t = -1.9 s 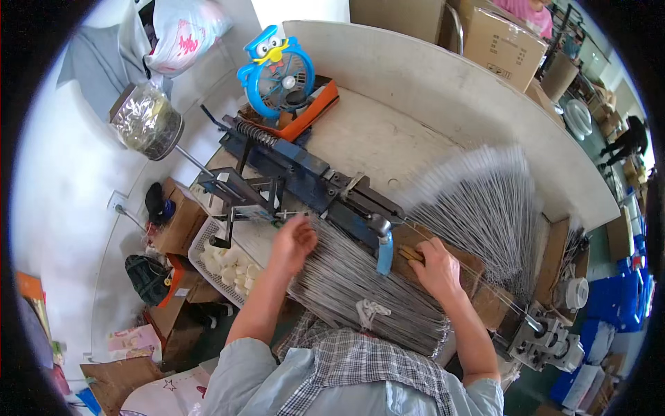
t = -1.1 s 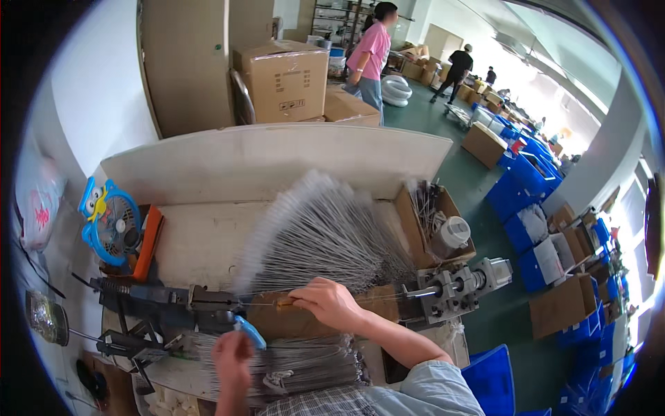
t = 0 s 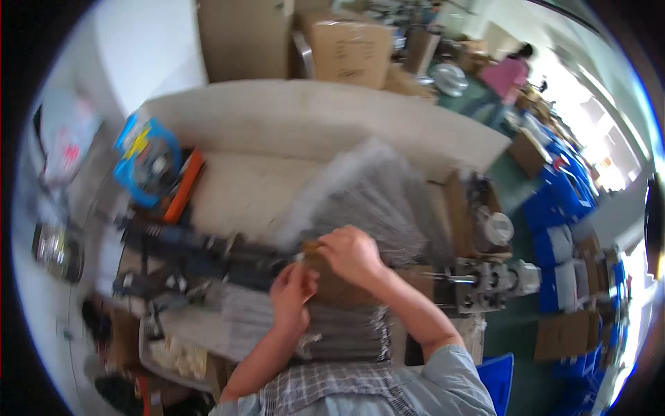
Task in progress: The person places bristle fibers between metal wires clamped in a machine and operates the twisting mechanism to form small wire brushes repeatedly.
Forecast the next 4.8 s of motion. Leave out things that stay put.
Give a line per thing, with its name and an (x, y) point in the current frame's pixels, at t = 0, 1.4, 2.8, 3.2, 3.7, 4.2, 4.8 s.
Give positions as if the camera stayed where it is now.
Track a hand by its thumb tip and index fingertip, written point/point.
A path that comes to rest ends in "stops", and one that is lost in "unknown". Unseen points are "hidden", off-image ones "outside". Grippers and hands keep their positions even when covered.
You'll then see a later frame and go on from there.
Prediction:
small slotted brass tool: (311, 248) (303, 261) (304, 260) (310, 260) (307, 259) (307, 265) (307, 272)
left hand: (302, 265)/(306, 265) (296, 267)/(305, 264) (302, 267)/(307, 261) (292, 273)/(305, 267) (301, 264)/(307, 258) (279, 268)/(301, 259) (152, 324)/(155, 323)
right hand: (324, 251)/(325, 243) (314, 269)/(310, 251) (318, 280)/(311, 258) (318, 283)/(310, 270) (327, 281)/(323, 258) (348, 277)/(346, 269) (368, 315)/(370, 312)

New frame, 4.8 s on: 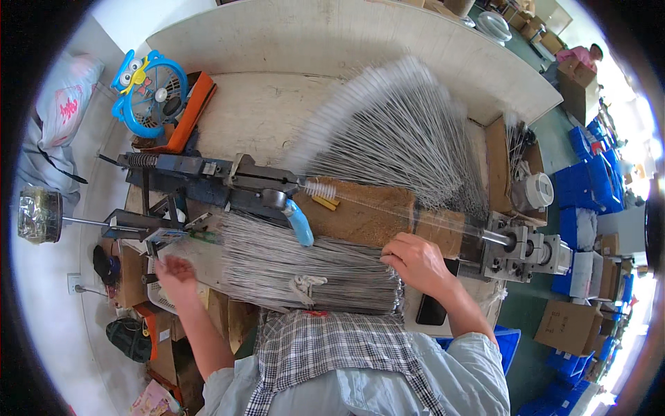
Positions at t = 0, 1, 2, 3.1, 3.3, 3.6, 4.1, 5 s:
blue-wrapped clamp lever: (299, 224) (323, 230) (239, 210) (314, 222) (310, 223) (301, 223) stops
small slotted brass tool: (325, 201) (325, 201) (325, 201) (325, 201) (325, 201) (325, 201) (338, 223) (366, 191)
folded metal brush wire: hidden (397, 241) (402, 227) (381, 209) stops
left hand: (158, 258)/(162, 257) (327, 216)/(326, 213) (418, 221)/(430, 228) (310, 209)/(314, 232) (311, 216)/(297, 230) (313, 214)/(310, 212) (223, 216)/(231, 215) (288, 218)/(291, 217)
right hand: (388, 259)/(390, 255) (465, 239)/(461, 229) (483, 235)/(481, 227) (314, 189)/(315, 181) (314, 187)/(315, 182) (345, 227)/(341, 217) (346, 227)/(347, 215) (384, 195)/(381, 181)

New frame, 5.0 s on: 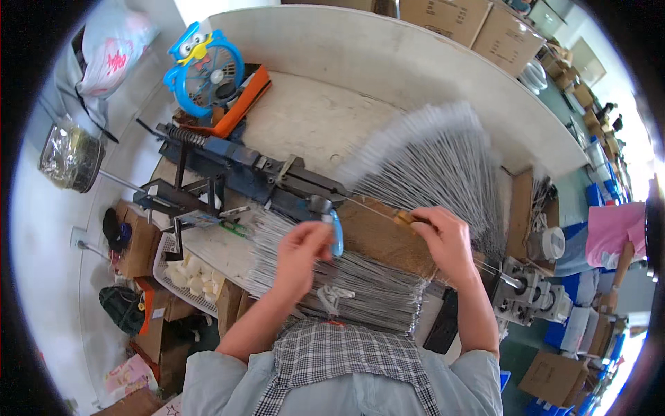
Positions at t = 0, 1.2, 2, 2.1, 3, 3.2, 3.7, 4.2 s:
small slotted brass tool: (406, 218) (367, 209) (359, 204) (362, 205) (361, 201) (360, 203) stops
left hand: (326, 228)/(328, 228) (358, 210)/(364, 218) (359, 210)/(362, 208) (359, 210)/(362, 207) (360, 210)/(364, 206) (359, 211)/(363, 205) (351, 212)/(367, 212) (348, 206)/(362, 206)
right hand: (421, 224)/(420, 212) (380, 209)/(381, 199) (373, 218)/(370, 206) (381, 221)/(377, 206) (369, 229)/(371, 205) (369, 230)/(370, 206) (367, 240)/(362, 218) (364, 236)/(367, 207)

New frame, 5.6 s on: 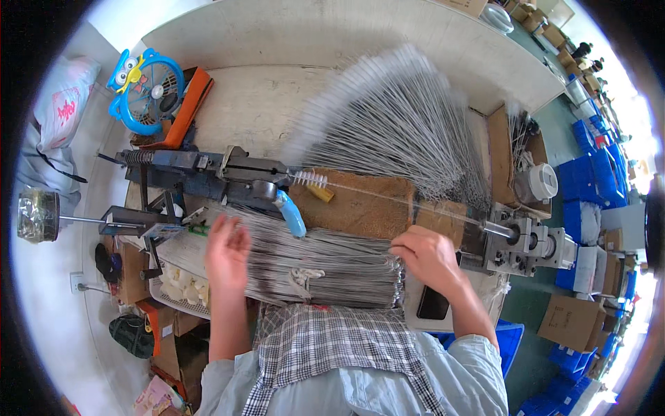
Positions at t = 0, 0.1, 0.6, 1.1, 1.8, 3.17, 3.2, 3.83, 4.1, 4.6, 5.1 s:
blue-wrapped clamp lever: (291, 214) (291, 214) (291, 214) (323, 220) (256, 206) (249, 205) (246, 206) (288, 218) (285, 209) stops
small slotted brass tool: (320, 191) (320, 191) (320, 191) (320, 191) (320, 191) (320, 191) (320, 191) (320, 191) (319, 195) (330, 214) (336, 211)
folded metal brush wire: hidden hidden (411, 252) (395, 230) (409, 214) (393, 195) (391, 196) (400, 201) stops
left hand: (225, 224)/(227, 216) (180, 240)/(188, 238) (157, 260)/(168, 258) (314, 200)/(314, 202) (383, 213)/(400, 218) (250, 199)/(284, 214) (247, 199)/(280, 216) (298, 204)/(300, 207) (311, 216)/(302, 209) (195, 221)/(207, 221) (191, 222)/(197, 223)
right hand: (395, 253)/(395, 248) (398, 248)/(397, 243) (430, 256)/(427, 249) (456, 229)/(452, 221) (484, 202)/(481, 198) (302, 181)/(302, 174) (301, 181)/(302, 174) (330, 215)/(326, 201) (327, 206)/(327, 192) (339, 218)/(340, 205) (356, 218)/(349, 201)

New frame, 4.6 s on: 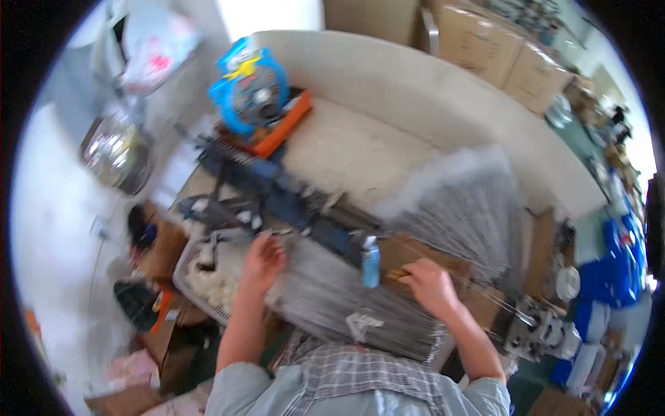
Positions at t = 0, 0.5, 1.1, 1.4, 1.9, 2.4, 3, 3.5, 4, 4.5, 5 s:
small slotted brass tool: (398, 275) (413, 276) (437, 268) (440, 269) (436, 259) (388, 239) (395, 239) (401, 247) stops
white bristle tuft: hidden hidden (396, 247) (401, 251) (381, 237) (380, 240) (393, 241) (393, 243) (397, 243) stops
left hand: (262, 236)/(273, 240) (255, 234)/(261, 237) (402, 256)/(405, 258) (407, 259)/(412, 260) (386, 246)/(391, 248) (384, 248)/(386, 251) (393, 246)/(397, 252) (386, 239)/(402, 252) (391, 246)/(397, 245) (399, 249)/(401, 244) (386, 246)/(402, 246)
right hand: (404, 280)/(407, 269) (424, 285)/(423, 270) (444, 273)/(445, 262) (449, 276)/(448, 263) (444, 265)/(446, 252) (397, 244)/(398, 237) (409, 247)/(408, 237) (411, 247)/(410, 241) (407, 255)/(414, 237) (420, 260)/(420, 247) (403, 273)/(401, 251)

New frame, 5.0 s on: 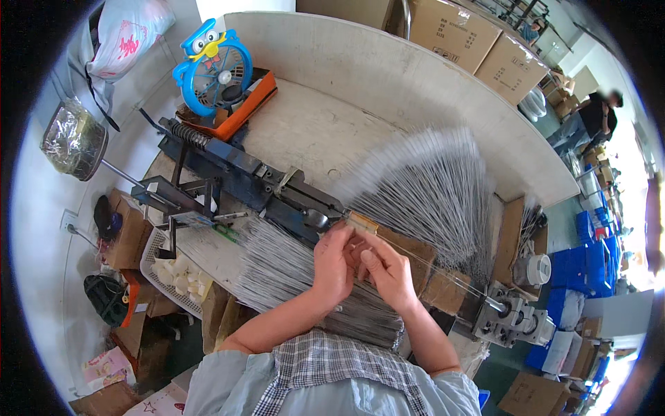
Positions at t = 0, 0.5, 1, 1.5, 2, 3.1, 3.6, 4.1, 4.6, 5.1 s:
blue-wrapped clamp lever: (364, 251) (364, 251) (364, 251) (364, 251) (364, 251) (364, 251) (364, 251) (348, 261) (300, 222) (281, 216)
small slotted brass tool: (363, 223) (360, 223) (360, 223) (360, 221) (357, 226) (360, 237) stops
black crank handle: (165, 254) (165, 254) (165, 254) (165, 254) (165, 254) (145, 230) (166, 253) stops
folded metal brush wire: (421, 260) (421, 260) (421, 260) (421, 260) (421, 260) (421, 260) (421, 260) (421, 260) (421, 260) (408, 247)
left hand: (345, 225)/(362, 226) (356, 229)/(360, 223) (340, 225)/(356, 223) (352, 224)/(361, 222) (326, 221)/(353, 219) (136, 229)/(147, 230) (246, 233)/(249, 226) (357, 247)/(353, 247) (285, 231)/(312, 245) (398, 248)/(401, 244)
right hand: (363, 254)/(362, 232) (367, 250)/(372, 224) (366, 251)/(373, 228) (366, 249)/(369, 223) (390, 255)/(392, 245) (412, 301)/(413, 298) (402, 296)/(401, 293) (408, 287)/(405, 286) (404, 289)/(401, 286) (419, 312)/(417, 302)

